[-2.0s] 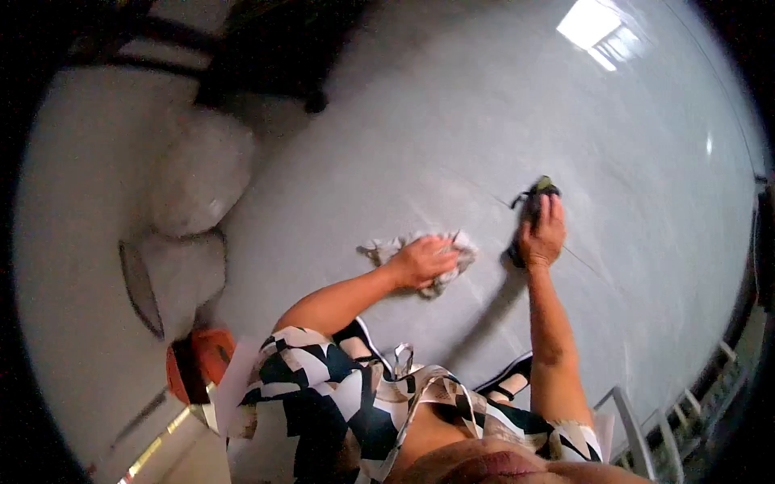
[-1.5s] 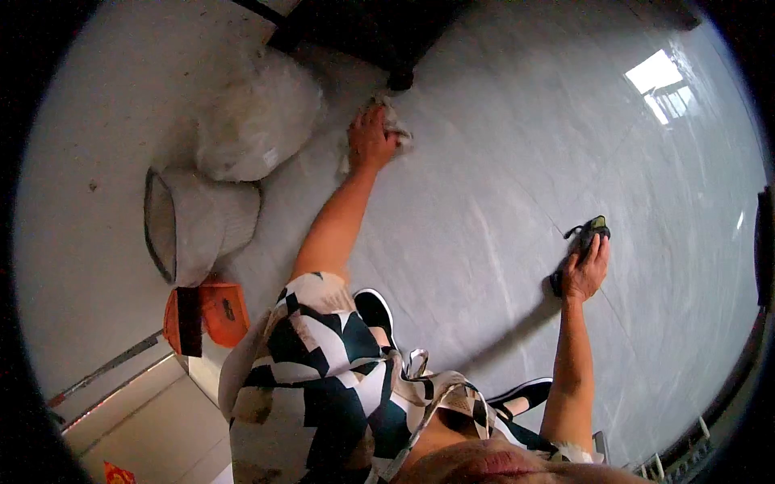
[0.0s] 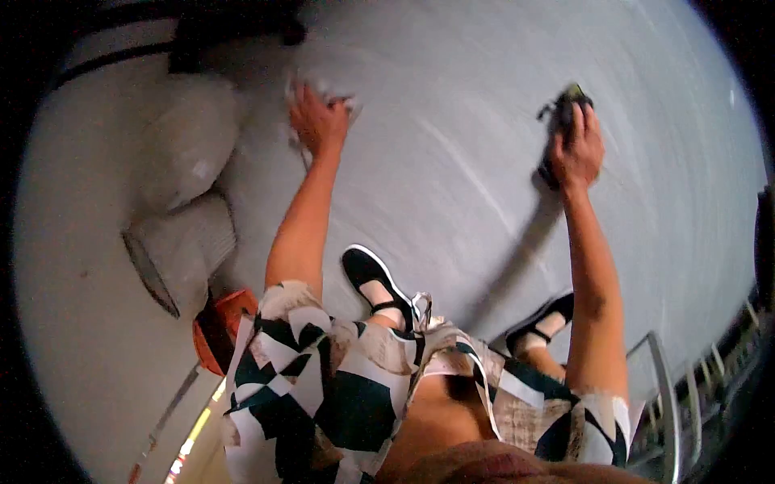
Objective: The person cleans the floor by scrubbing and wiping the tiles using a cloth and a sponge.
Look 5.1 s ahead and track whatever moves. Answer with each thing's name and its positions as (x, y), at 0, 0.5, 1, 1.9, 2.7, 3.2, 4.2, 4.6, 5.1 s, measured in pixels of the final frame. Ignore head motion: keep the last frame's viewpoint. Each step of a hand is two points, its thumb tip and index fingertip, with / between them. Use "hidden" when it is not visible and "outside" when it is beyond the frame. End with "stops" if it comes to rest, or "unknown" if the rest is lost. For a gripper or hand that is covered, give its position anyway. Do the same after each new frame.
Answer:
light gray cloth: (317, 109) (493, 147) (461, 186) (456, 134) hidden hidden (392, 226) (392, 194) (393, 203)
black and green sponge: (569, 119) (552, 166) (499, 195) (668, 150) (507, 332) (536, 309) (497, 206) (583, 299) (481, 192)
left hand: (332, 99)/(307, 82) (503, 163)/(519, 134) (460, 204)/(475, 181) (461, 133)/(470, 123) (397, 145)/(405, 140) (387, 170)/(393, 164) (387, 224)/(399, 218) (397, 193)/(403, 185) (399, 203)/(406, 197)
right hand: (560, 131)/(577, 104) (549, 164)/(558, 142) (495, 201)/(500, 182) (678, 136)/(680, 121) (504, 312)/(511, 332) (529, 293)/(538, 305) (499, 215)/(504, 201) (574, 293)/(584, 301) (485, 200)/(494, 186)

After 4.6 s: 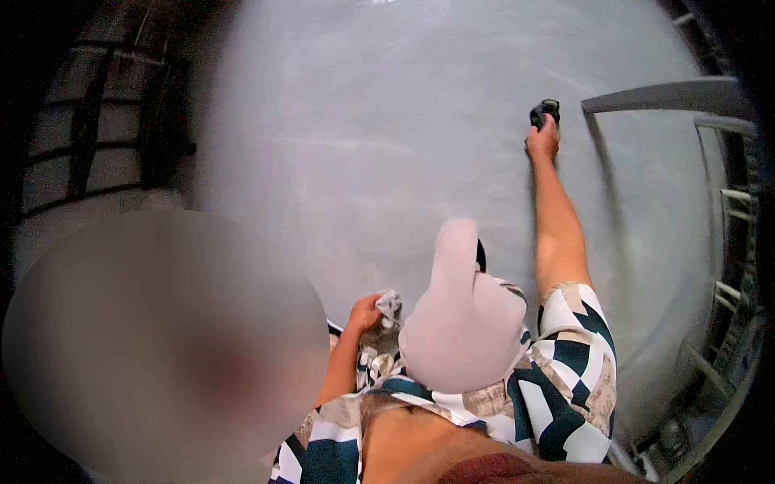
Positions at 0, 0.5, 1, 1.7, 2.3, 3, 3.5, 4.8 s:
light gray cloth: (387, 311) (390, 315) (348, 315) (297, 258) (311, 255) (310, 267) (317, 274) (247, 172)
black and green sponge: (545, 116) (395, 234) (579, 125) (418, 250) (520, 152) (398, 236) (440, 195) (454, 126)
left hand: (387, 306)/(385, 297) (390, 311)/(392, 300) (350, 307)/(351, 299) (308, 246)/(308, 239) (296, 263)/(293, 242) (296, 275)/(289, 257) (302, 281)/(296, 267) (240, 163)/(229, 158)
right hand: (537, 127)/(548, 114) (403, 231)/(392, 219) (566, 133)/(575, 123) (427, 248)/(418, 242) (508, 158)/(528, 148) (408, 244)/(395, 241) (453, 203)/(439, 190) (453, 146)/(450, 115)

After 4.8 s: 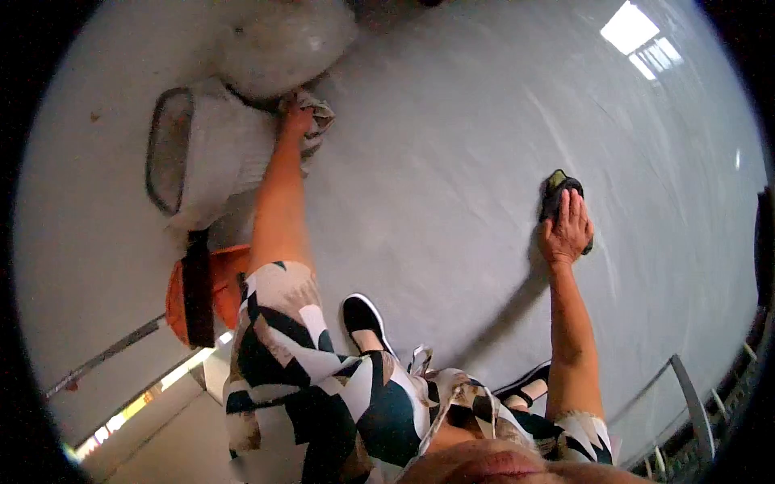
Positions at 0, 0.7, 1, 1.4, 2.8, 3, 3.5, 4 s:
light gray cloth: (310, 121) (479, 239) (408, 227) (309, 149) (439, 172) (505, 201) (465, 278) (494, 253)
black and green sponge: (563, 201) (563, 202) (561, 199) (560, 197) (565, 210) (561, 221) (506, 282) (512, 270)
left hand: (307, 108)/(296, 97) (497, 264)/(513, 256) (418, 235)/(427, 217) (324, 135)/(306, 121) (456, 170)/(460, 145) (515, 223)/(534, 202) (467, 296)/(485, 285) (489, 257)/(498, 245)
right hand: (551, 217)/(566, 190) (550, 215)/(565, 191) (551, 208)/(564, 185) (551, 208)/(563, 185) (561, 209)/(574, 191) (554, 215)/(566, 201) (494, 296)/(510, 276) (510, 269)/(518, 258)

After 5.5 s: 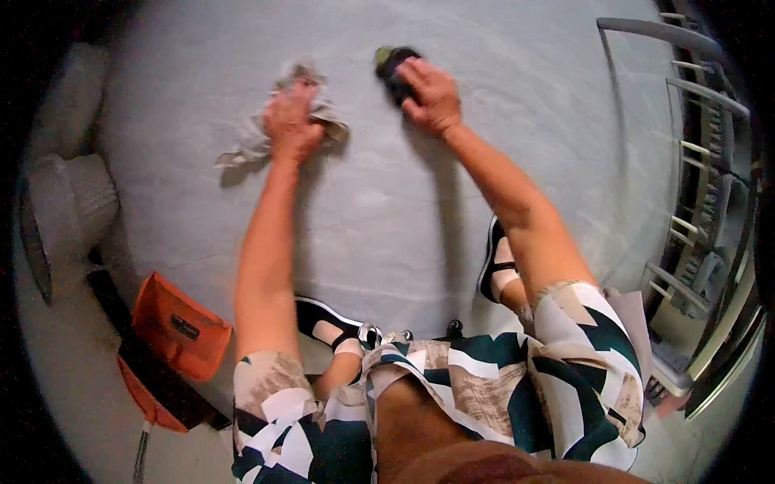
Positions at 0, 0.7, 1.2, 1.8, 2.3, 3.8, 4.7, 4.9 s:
light gray cloth: (294, 117) (342, 180) (332, 133) (221, 121) (223, 161) (180, 19) (380, 226) (363, 229)
black and green sponge: (401, 74) (386, 177) (407, 107) (538, 110) (509, 6) (410, 93) (405, 135) (394, 170)
left hand: (309, 122)/(312, 85) (349, 208)/(353, 181) (316, 135)/(317, 112) (228, 139)/(204, 118) (236, 171)/(209, 139) (182, 18)/(174, 1) (401, 238)/(410, 220) (398, 236)/(400, 226)
right hand: (407, 99)/(403, 69) (385, 201)/(377, 175) (421, 101)/(414, 88) (516, 109)/(541, 103) (485, 10)/outside (405, 129)/(399, 94) (403, 159)/(395, 141) (394, 192)/(385, 178)

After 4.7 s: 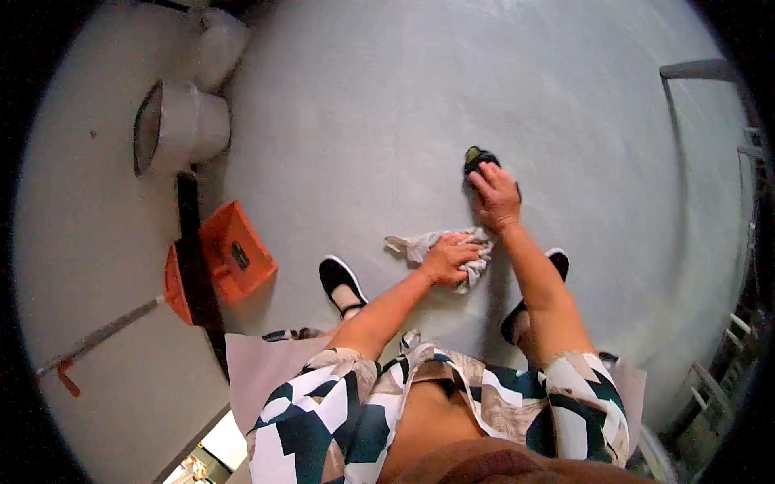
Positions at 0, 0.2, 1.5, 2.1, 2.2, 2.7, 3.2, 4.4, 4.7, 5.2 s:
light gray cloth: (448, 255) (432, 255) (398, 149) (371, 149) (376, 160) (395, 205) hidden (386, 263) (379, 263) (377, 228)
black and green sponge: (484, 171) (472, 204) (656, 166) (569, 336) (590, 309) (582, 213) (626, 248) (645, 299) (671, 222) (491, 202)
left hand: (465, 272)/(477, 255) (463, 270)/(468, 261) (362, 133)/(378, 122) (373, 171)/(388, 167) (398, 185)/(413, 183) (428, 240)/(441, 240) (418, 270)/(429, 267) (367, 259)/(375, 253) (358, 255)/(368, 249) (362, 215)/(362, 215)
right hand: (481, 194)/(475, 173) (468, 225)/(461, 208) (664, 159)/(665, 143) (579, 331)/(580, 336) (590, 300)/(593, 307) (596, 220)/(601, 205) (621, 241)/(625, 244) (640, 286)/(649, 295) (656, 214)/(671, 211) (498, 225)/(487, 213)

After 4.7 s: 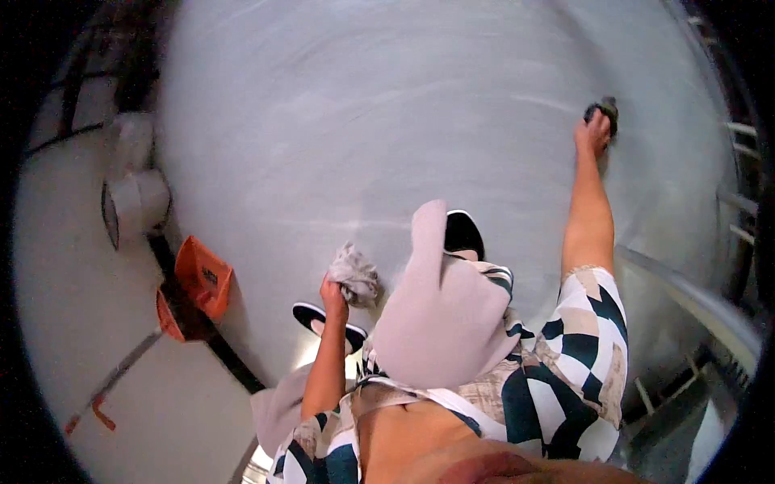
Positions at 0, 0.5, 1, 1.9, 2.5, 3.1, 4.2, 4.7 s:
light gray cloth: (355, 275) (340, 249) (297, 260) (316, 275) (338, 264) (326, 282) (309, 284) (309, 270)
black and green sponge: (602, 119) (424, 188) (437, 158) (379, 166) (423, 224) (603, 224) (467, 105) (404, 233)
left hand: (336, 275)/(343, 267) (323, 244)/(326, 244) (279, 260)/(286, 253) (290, 287)/(294, 275) (309, 267)/(318, 254) (291, 291)/(299, 281) (282, 304)/(285, 287) (283, 283)/(286, 272)
right hand: (583, 120)/(597, 109) (438, 203)/(424, 198) (442, 147)/(430, 133) (393, 182)/(372, 177) (432, 226)/(419, 217) (603, 207)/(616, 207) (462, 106)/(461, 84) (412, 230)/(399, 221)

